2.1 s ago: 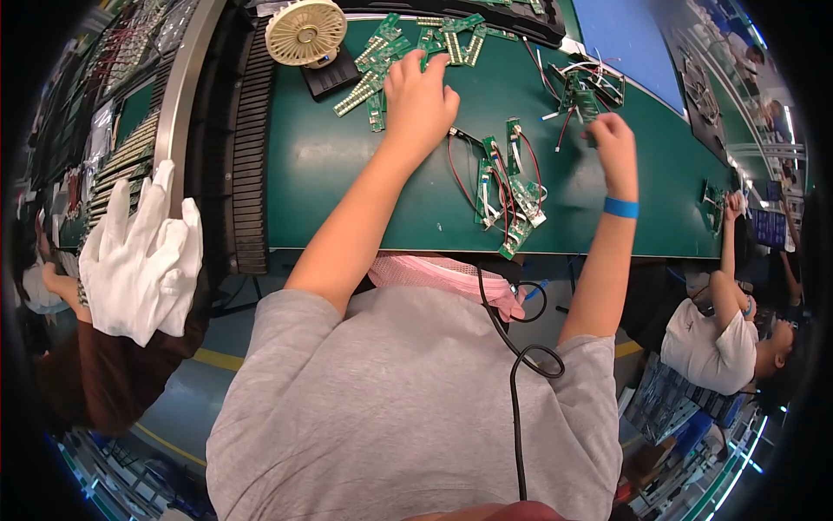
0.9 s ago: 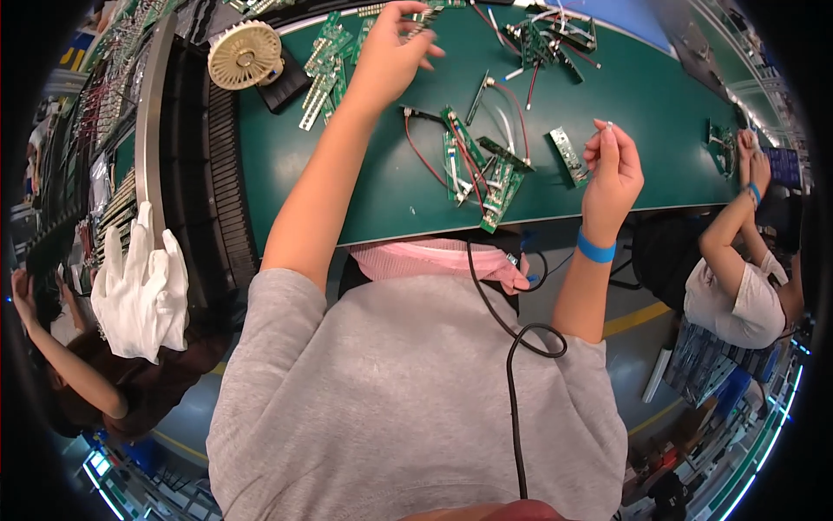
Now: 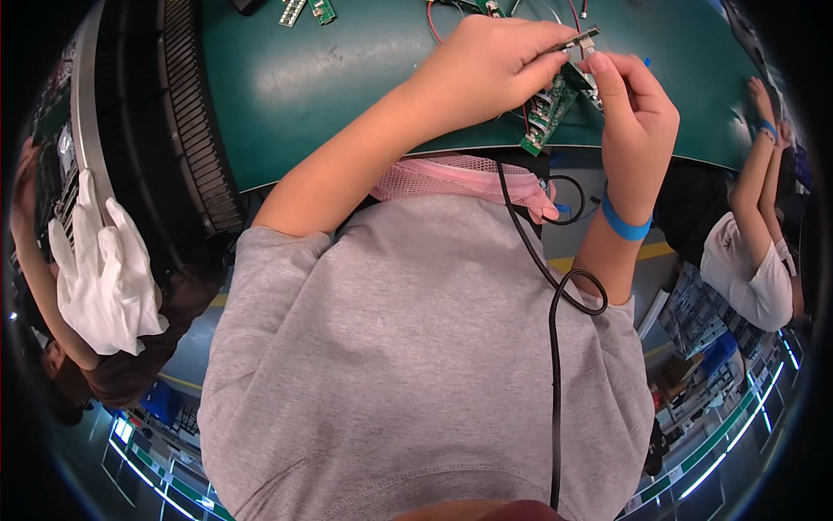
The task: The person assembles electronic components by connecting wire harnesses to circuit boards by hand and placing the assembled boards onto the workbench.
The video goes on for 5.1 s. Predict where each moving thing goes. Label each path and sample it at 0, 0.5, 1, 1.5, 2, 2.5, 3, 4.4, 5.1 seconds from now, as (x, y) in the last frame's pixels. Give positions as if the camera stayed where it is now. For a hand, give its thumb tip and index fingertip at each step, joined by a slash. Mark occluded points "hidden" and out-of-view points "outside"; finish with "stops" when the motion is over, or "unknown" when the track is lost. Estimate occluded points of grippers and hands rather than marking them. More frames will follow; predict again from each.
green circuit board with wire harness: (582, 83) (595, 97) (594, 102) (592, 107) (602, 117) (590, 138) (577, 124) stops
narrow green circuit board: (573, 42) (584, 63) (556, 68) (562, 62) (577, 64) (572, 56) (571, 55) (572, 58) (567, 50)
left hand: (556, 63)/(572, 40) (573, 82)/(582, 61) (558, 77)/(564, 51) (566, 73)/(562, 41) (578, 72)/(577, 47) (562, 25)/(558, 19) (559, 18)/(560, 19) (562, 26)/(562, 26) (572, 50)/(569, 29)
right hand: (593, 59)/(589, 61) (601, 70)/(600, 77) (579, 77)/(586, 78) (644, 80)/(666, 56) (634, 68)/(617, 55) (604, 77)/(597, 79) (610, 73)/(599, 79) (607, 78)/(599, 83) (603, 76)/(596, 82)

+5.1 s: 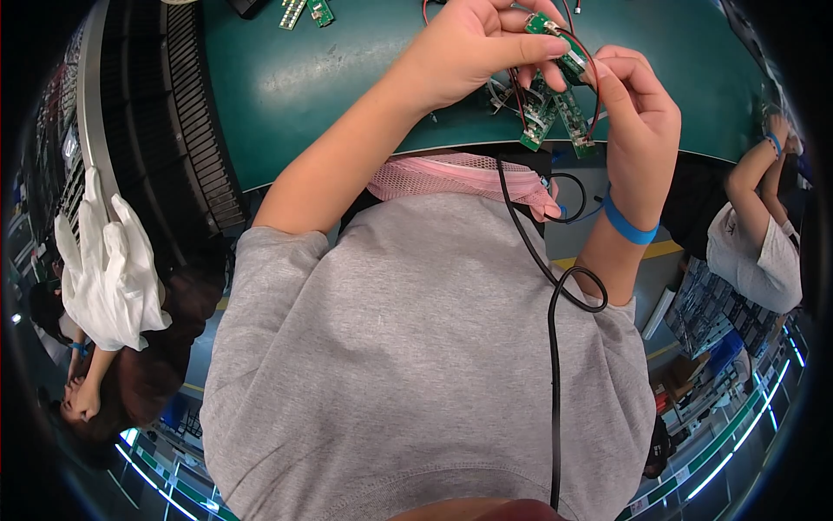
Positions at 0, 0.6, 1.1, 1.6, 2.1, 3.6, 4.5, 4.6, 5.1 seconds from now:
green circuit board with wire harness: (573, 120) (541, 84) hidden hidden hidden hidden hidden hidden hidden
narrow green circuit board: (560, 46) (495, 19) hidden hidden hidden hidden hidden hidden hidden
green circuit board with wire harness: hidden hidden outside (649, 1) (596, 62) hidden (577, 49) (578, 53) (600, 59)
narrow green circuit board: hidden hidden hidden outside outside outside (511, 9) (516, 9) outside
left hand: (565, 45)/(562, 25) outside outside outside outside (535, 12)/outside (532, 14)/outside (539, 17)/outside outside
right hand: (597, 70)/(590, 77) (554, 42)/(559, 36) (579, 5)/(593, 15) unknown

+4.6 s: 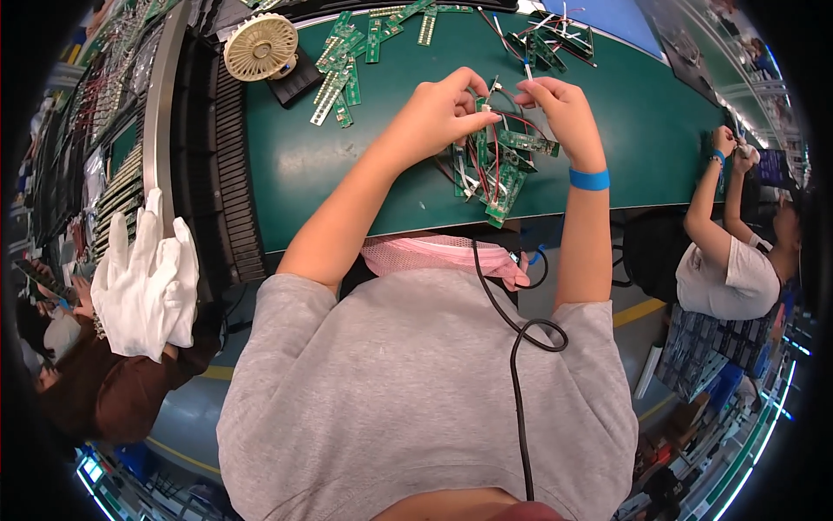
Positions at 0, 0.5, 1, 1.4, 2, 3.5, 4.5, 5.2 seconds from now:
green circuit board with wire harness: (527, 143) (534, 147) (521, 138) (505, 141) (509, 143) hidden hidden hidden
narrow green circuit board: (484, 112) (491, 104) (494, 88) (490, 84) (491, 86) (475, 98) hidden hidden
green circuit board with wire harness: hidden hidden hidden hidden hidden hidden (532, 127) (515, 123)
narrow green circuit board: (427, 27) (427, 27) (427, 27) (427, 27) (427, 27) (427, 27) (479, 59) (493, 76)
left hand: (496, 121)/(478, 100) (488, 91)/(471, 69) (475, 71)/(462, 61) (472, 71)/(462, 61) (474, 73)/(463, 61) (439, 56)/(431, 50) (473, 77)/(481, 49) (489, 95)/(492, 62)
right hand: (529, 81)/(522, 87) (537, 81)/(530, 91) (524, 93)/(515, 100) (515, 98)/(507, 105) (518, 97)/(508, 104) (494, 35)/(493, 27) (543, 73)/(529, 68) (518, 85)/(511, 81)

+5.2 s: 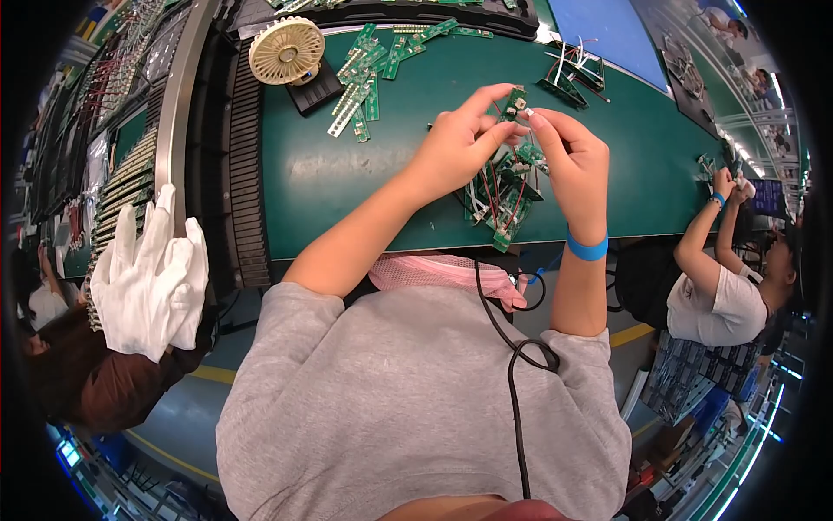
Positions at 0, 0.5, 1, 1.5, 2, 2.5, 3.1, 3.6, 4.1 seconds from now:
green circuit board with wire harness: (531, 155) (526, 156) (531, 159) (541, 168) (532, 176) (524, 184) (524, 165) (523, 167) (524, 174)
narrow green circuit board: (513, 107) (515, 115) (513, 121) (509, 117) (496, 116) (498, 125) (532, 150) (531, 150) (503, 118)
left hand: (508, 126)/(513, 93) (507, 134)/(515, 97) (514, 142)/(517, 108) (508, 148)/(508, 102) (501, 131)/(490, 101) (493, 119)/(483, 98) (515, 149)/(510, 121) (518, 155)/(517, 124) (495, 107)/(497, 95)
right hand: (538, 120)/(530, 114) (533, 124)/(527, 127) (532, 120)/(525, 131) (565, 135)/(547, 115) (536, 145)/(521, 141) (540, 165)/(517, 157) (592, 109)/(581, 98) (590, 108)/(585, 88) (532, 131)/(525, 134)

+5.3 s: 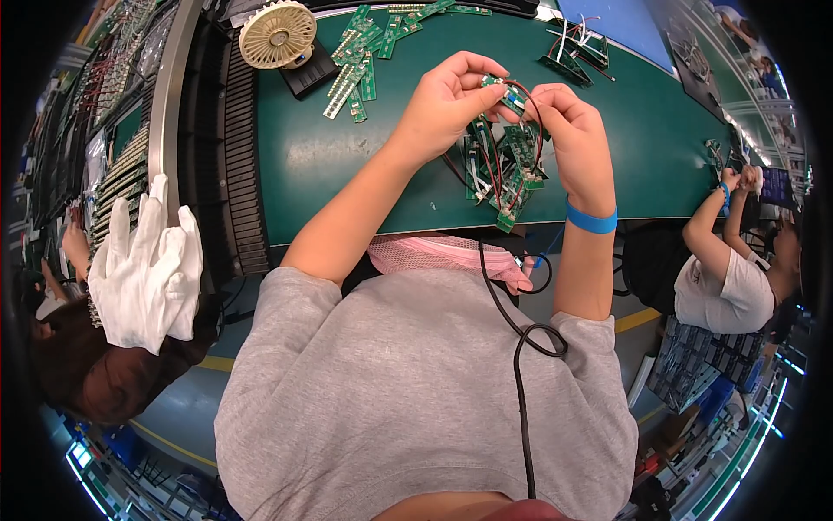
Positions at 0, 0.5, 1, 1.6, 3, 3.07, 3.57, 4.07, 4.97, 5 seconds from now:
narrow green circuit board: (508, 95) (508, 94) (506, 96) (479, 108) hidden hidden hidden hidden hidden hidden
narrow green circuit board: hidden hidden hidden hidden (498, 62) (497, 79) (519, 84) (528, 90) (507, 108) (503, 108)
left hand: (499, 86)/(504, 73) (499, 88)/(505, 74) (505, 98)/(505, 75) (463, 93)/(477, 63) (500, 74)/(509, 69) (497, 83)/(505, 72) (499, 114)/(514, 104) (501, 117)/(524, 81) (504, 125)/(506, 97) (505, 125)/(506, 98)
right hand: (533, 102)/(526, 110) (532, 104)/(524, 110) (527, 105)/(525, 110) (544, 82)/(560, 82) (549, 87)/(536, 76) (548, 88)/(533, 79) (544, 89)/(530, 97) (552, 93)/(538, 100) (516, 112)/(521, 120) (517, 114)/(520, 121)

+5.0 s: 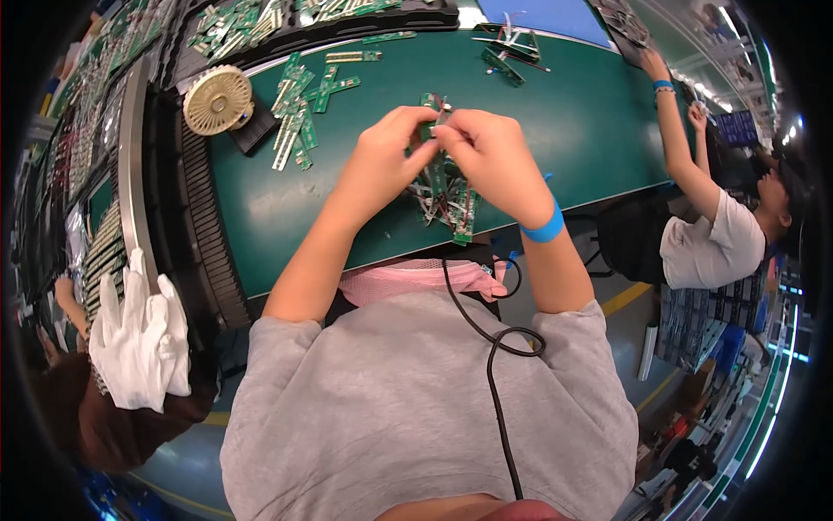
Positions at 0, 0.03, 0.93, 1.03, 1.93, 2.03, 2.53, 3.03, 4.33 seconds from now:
narrow green circuit board: (436, 128) (432, 128) (437, 147) (437, 145) (443, 118) (441, 120) (443, 120) (443, 121) hidden
left hand: (437, 144)/(434, 117) (439, 144)/(434, 117) (442, 156)/(422, 140) (446, 157)/(429, 140) (425, 112)/(418, 100) (426, 114)/(420, 103) (430, 118)/(422, 105) (430, 119)/(423, 105) (350, 87)/(336, 70)
right hand: (444, 130)/(452, 135) (445, 131)/(452, 137) (474, 93)/(470, 72) (483, 86)/(480, 80) (465, 124)/(467, 125) (464, 125)/(463, 127) (464, 123)/(465, 130) (462, 122)/(462, 129) (480, 81)/(503, 72)

